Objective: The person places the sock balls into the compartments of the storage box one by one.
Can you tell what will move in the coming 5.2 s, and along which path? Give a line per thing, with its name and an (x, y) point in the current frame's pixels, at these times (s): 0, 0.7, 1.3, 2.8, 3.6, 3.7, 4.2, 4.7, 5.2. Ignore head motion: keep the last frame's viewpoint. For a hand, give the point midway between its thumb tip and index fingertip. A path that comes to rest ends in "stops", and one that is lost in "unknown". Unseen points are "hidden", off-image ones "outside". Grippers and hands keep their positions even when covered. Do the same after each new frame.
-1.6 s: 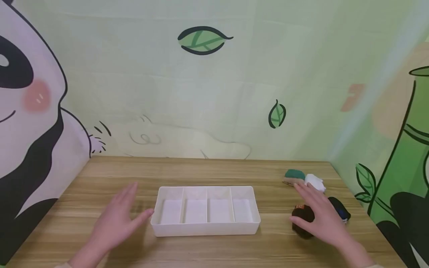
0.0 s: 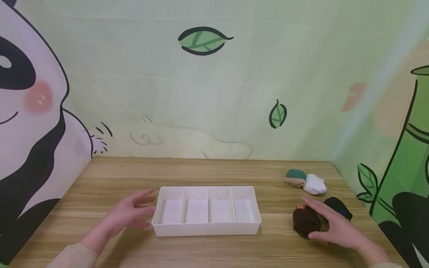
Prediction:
brown sock ball: (306, 221) (306, 222) (304, 222) (302, 220) (291, 213) (290, 212) (280, 206) (270, 202) (252, 200)
right hand: (295, 210) (291, 211) (287, 211) (287, 207) (279, 202) (278, 201) (271, 196) (262, 192) (245, 191)

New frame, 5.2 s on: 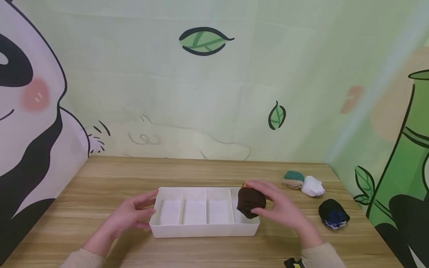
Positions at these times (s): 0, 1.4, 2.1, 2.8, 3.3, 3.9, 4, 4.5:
brown sock ball: (251, 202) (210, 206) (197, 205) (186, 206) (177, 205) (170, 205) stops
right hand: (244, 192) (205, 197) (193, 195) (183, 196) (174, 194) (167, 194) stops

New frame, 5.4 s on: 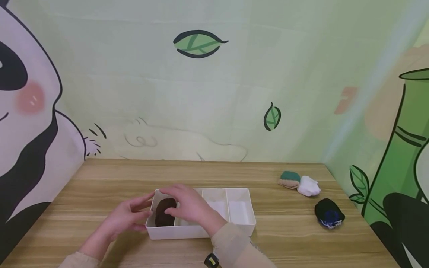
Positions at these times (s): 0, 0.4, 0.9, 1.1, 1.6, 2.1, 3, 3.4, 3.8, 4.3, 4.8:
right hand: (165, 195) (167, 195) (184, 197) (194, 196) (223, 194) (250, 197) (292, 196) (302, 196) (311, 197) (314, 200) (313, 202)

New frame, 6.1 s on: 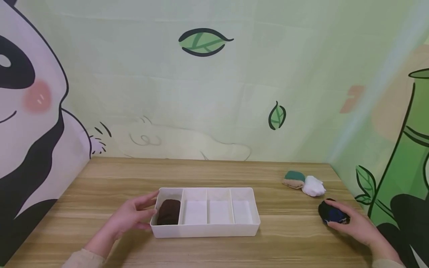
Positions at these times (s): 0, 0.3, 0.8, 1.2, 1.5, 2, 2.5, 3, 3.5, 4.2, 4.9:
black and blue sock ball: (333, 213) (332, 213) (331, 212) (329, 213) (324, 211) (313, 208) (299, 201) (281, 196) (257, 195) (229, 196) (212, 198)
right hand: (314, 206) (314, 206) (315, 205) (312, 206) (308, 205) (298, 202) (286, 198) (270, 195) (250, 196) (224, 197) (208, 198)

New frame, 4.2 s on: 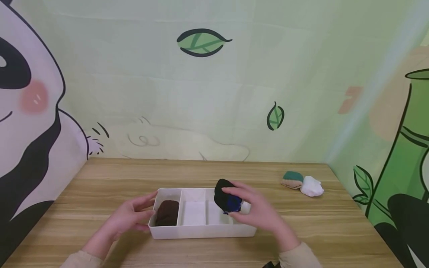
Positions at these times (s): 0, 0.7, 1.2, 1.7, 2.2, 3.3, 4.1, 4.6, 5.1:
black and blue sock ball: (228, 197) (210, 198) (203, 199) (198, 201) (197, 202) (192, 210) stops
right hand: (223, 197) (207, 198) (200, 198) (195, 200) (194, 201) (195, 197) (222, 193) (246, 187) (270, 183)

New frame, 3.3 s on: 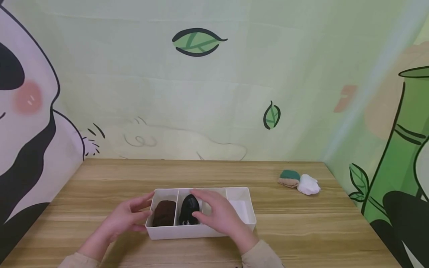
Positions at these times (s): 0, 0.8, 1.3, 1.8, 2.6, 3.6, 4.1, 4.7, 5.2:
right hand: (192, 197) (219, 192) (243, 186) (266, 182) (288, 176) (295, 178) (296, 180) stops

